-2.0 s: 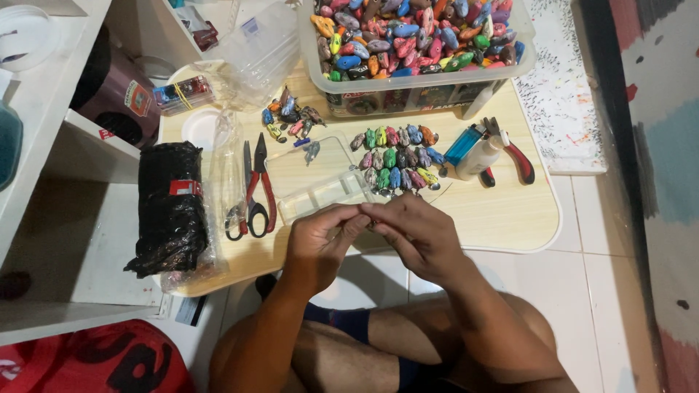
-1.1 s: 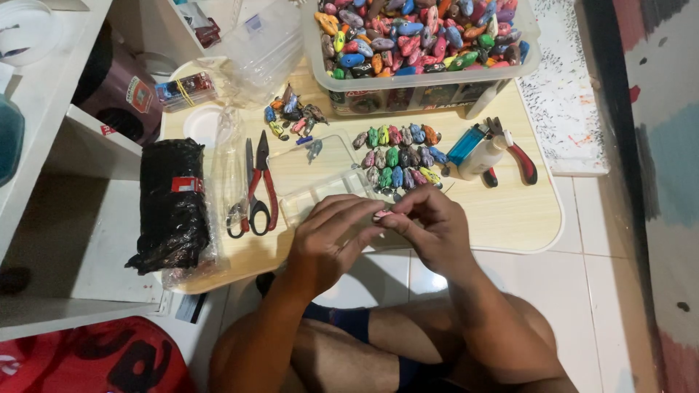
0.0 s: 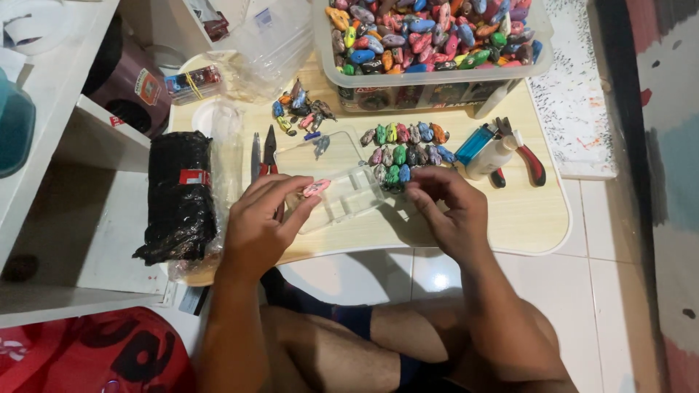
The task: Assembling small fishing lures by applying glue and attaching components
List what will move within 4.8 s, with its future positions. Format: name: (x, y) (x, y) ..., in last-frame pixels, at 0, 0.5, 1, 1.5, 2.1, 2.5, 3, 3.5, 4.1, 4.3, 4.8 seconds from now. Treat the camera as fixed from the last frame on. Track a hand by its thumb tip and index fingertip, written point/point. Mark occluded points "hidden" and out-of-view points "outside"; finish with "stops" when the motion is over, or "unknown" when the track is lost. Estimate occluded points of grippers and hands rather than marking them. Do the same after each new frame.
pink frog lure: (317, 188) (319, 189) (301, 194) (303, 196) (301, 195) (301, 196) (304, 197) (313, 199) stops
whitish frog lure: (380, 172) (380, 172) (380, 172) (380, 172) hidden hidden hidden (385, 193) (383, 208) (385, 203) (376, 212)
left hand: (314, 198)/(311, 180) (313, 197)/(313, 181) (305, 197)/(296, 186) (311, 198)/(301, 188) (314, 207)/(297, 185) (315, 209)/(297, 186) (320, 207)/(299, 187) (376, 213)/(382, 191) (378, 213)/(383, 199) (379, 214)/(385, 203) (376, 215)/(379, 204)
right hand: (409, 191)/(413, 171) (412, 187)/(416, 168) (442, 175)/(449, 158) (454, 171)/(459, 155) (386, 188)/(377, 160) (389, 180)/(372, 162) (395, 177)/(386, 151) (378, 219)/(389, 192) (381, 219)/(387, 200) (383, 216)/(380, 208) (384, 219)/(385, 211)

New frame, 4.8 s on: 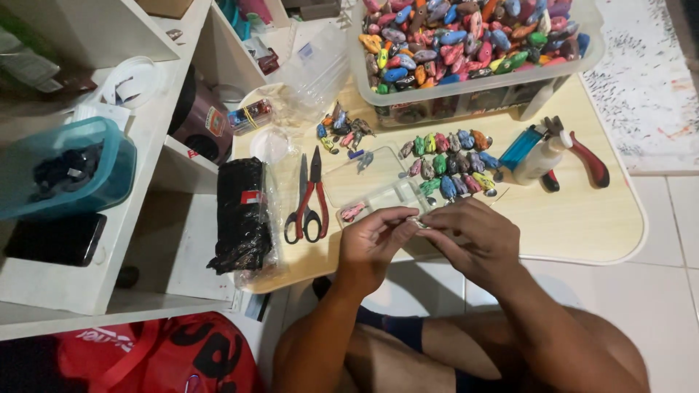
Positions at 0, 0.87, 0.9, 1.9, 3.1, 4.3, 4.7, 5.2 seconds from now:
whitish frog lure: (416, 222) hidden hidden (428, 222) hidden (431, 224) (395, 202) (387, 208)
left hand: (416, 224)/(419, 214) (411, 234)/(409, 220) (412, 234)/(409, 221) (421, 222)/(425, 215) (424, 226)/(435, 227) (408, 225)/(404, 210) (345, 187)/(341, 172) (354, 187)/(350, 176)
right hand: (424, 228)/(424, 220) (415, 233)/(411, 229) (415, 233)/(411, 231) (422, 229)/(430, 217) (436, 228)/(428, 226) (439, 233)/(440, 216) (403, 202)/(404, 190) (377, 205)/(385, 207)

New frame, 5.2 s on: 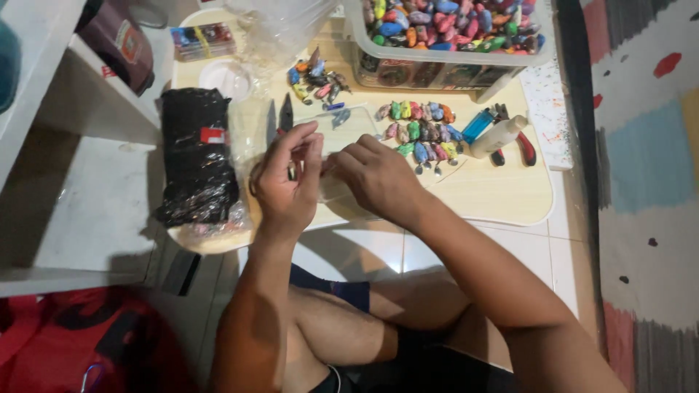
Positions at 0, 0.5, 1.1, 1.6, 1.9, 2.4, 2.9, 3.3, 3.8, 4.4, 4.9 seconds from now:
green frog lure: (405, 150) (405, 150) (431, 152) (433, 179) (437, 183) (434, 182) (436, 178) (439, 178) (431, 187) (433, 190) (432, 192)
left hand: (320, 141)/(318, 127) (333, 150)/(332, 134) (332, 156)/(333, 142) (401, 192)/(400, 174) (406, 193)/(403, 172) (407, 191)/(401, 170) (409, 188)/(405, 170) (408, 191)/(412, 180) (407, 194)/(410, 190) (402, 197)/(408, 198) (420, 207)/(425, 179)
right hand: (335, 168)/(341, 170) (418, 169)/(413, 150) (412, 172)/(415, 157) (412, 193)/(401, 175) (405, 202)/(406, 183) (403, 200)/(405, 182) (407, 197)/(408, 180) (405, 199)/(409, 174) (409, 200)/(404, 180) (413, 207)/(407, 202) (421, 202)/(420, 194)

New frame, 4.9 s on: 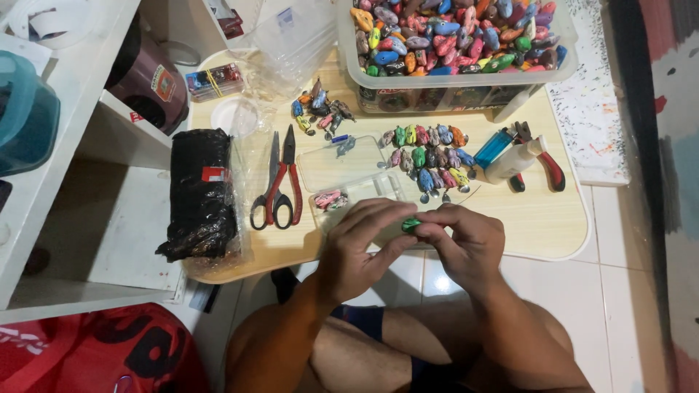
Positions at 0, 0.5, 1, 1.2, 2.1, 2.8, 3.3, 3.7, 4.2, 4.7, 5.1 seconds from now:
green frog lure: (411, 224) (393, 212) (406, 214) (407, 214) (351, 183) stops
yellow frog lure: (459, 177) (459, 177) (459, 177) (459, 177) (459, 177) (459, 177) (459, 177) (458, 178) (411, 197) (398, 209) (397, 217)
left hand: (411, 234)/(414, 205) (396, 220)/(399, 202) (395, 217)/(399, 200) (396, 219)/(398, 202) (326, 181)/(329, 163) (326, 181)/(330, 163) (335, 184)/(334, 166) (336, 184)/(336, 166) (396, 224)/(392, 201) (393, 218)/(384, 194) (391, 223)/(383, 194)
right hand: (418, 227)/(418, 217) (404, 222)/(400, 214) (404, 223)/(405, 199) (403, 224)/(410, 203) (364, 190)/(368, 180) (361, 191)/(361, 183) (461, 184)/(460, 169) (461, 187)/(462, 172) (411, 208)/(420, 187) (400, 219)/(408, 185) (397, 227)/(396, 209)

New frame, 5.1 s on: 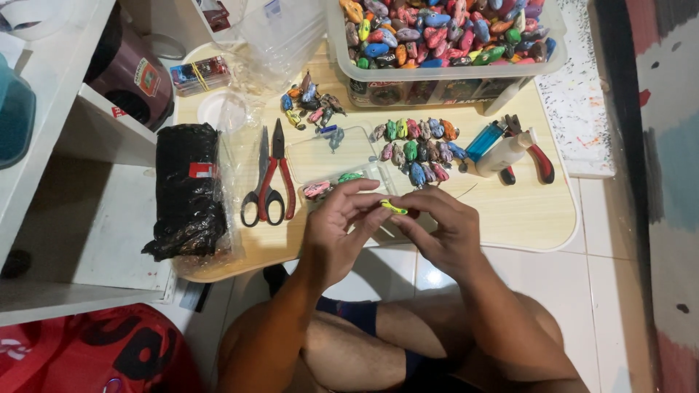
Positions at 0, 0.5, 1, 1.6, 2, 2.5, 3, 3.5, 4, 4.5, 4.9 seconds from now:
left hand: (387, 213)/(379, 184) (387, 216)/(382, 191) (385, 214)/(380, 191) (384, 213)/(379, 190) (384, 213)/(379, 189) (382, 212)/(379, 190) (379, 211)/(390, 199) (382, 213)/(392, 209) (376, 211)/(386, 210) (394, 222)/(398, 201) (392, 220)/(395, 203)
right hand: (393, 218)/(392, 199) (391, 219)/(385, 207) (384, 223)/(393, 197) (386, 221)/(383, 206) (383, 220)/(382, 204) (388, 219)/(389, 205) (397, 216)/(408, 200) (390, 224)/(386, 212) (400, 216)/(385, 211) (405, 224)/(411, 208) (407, 218)/(412, 205)

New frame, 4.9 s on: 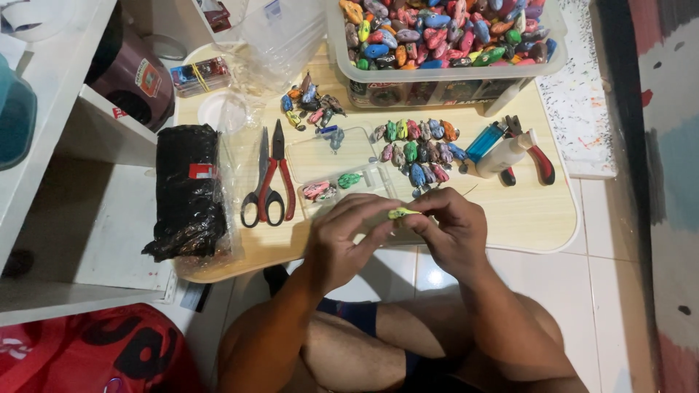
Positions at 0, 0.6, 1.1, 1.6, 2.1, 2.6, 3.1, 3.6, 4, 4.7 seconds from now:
yellow frog lure: (402, 213) (399, 216) (396, 211) (395, 207) (400, 198) (375, 176) hidden hidden hidden hidden
left hand: (391, 220)/(395, 203) (390, 224)/(392, 199) (386, 219)/(390, 202) (386, 217)/(389, 200) (334, 195)/(332, 181) (326, 174)/(326, 163) (328, 174)/(333, 163) (324, 172)/(329, 162) (318, 170)/(322, 158) (287, 159)/(290, 143)
right hand: (407, 218)/(411, 205) (398, 225)/(396, 205) (397, 218)/(398, 200) (398, 214)/(403, 194) (400, 207)/(402, 190) (377, 183)/(379, 169) (369, 181)/(358, 176) (371, 184)/(358, 176) (378, 174)/(367, 166) (340, 193)/(330, 190)

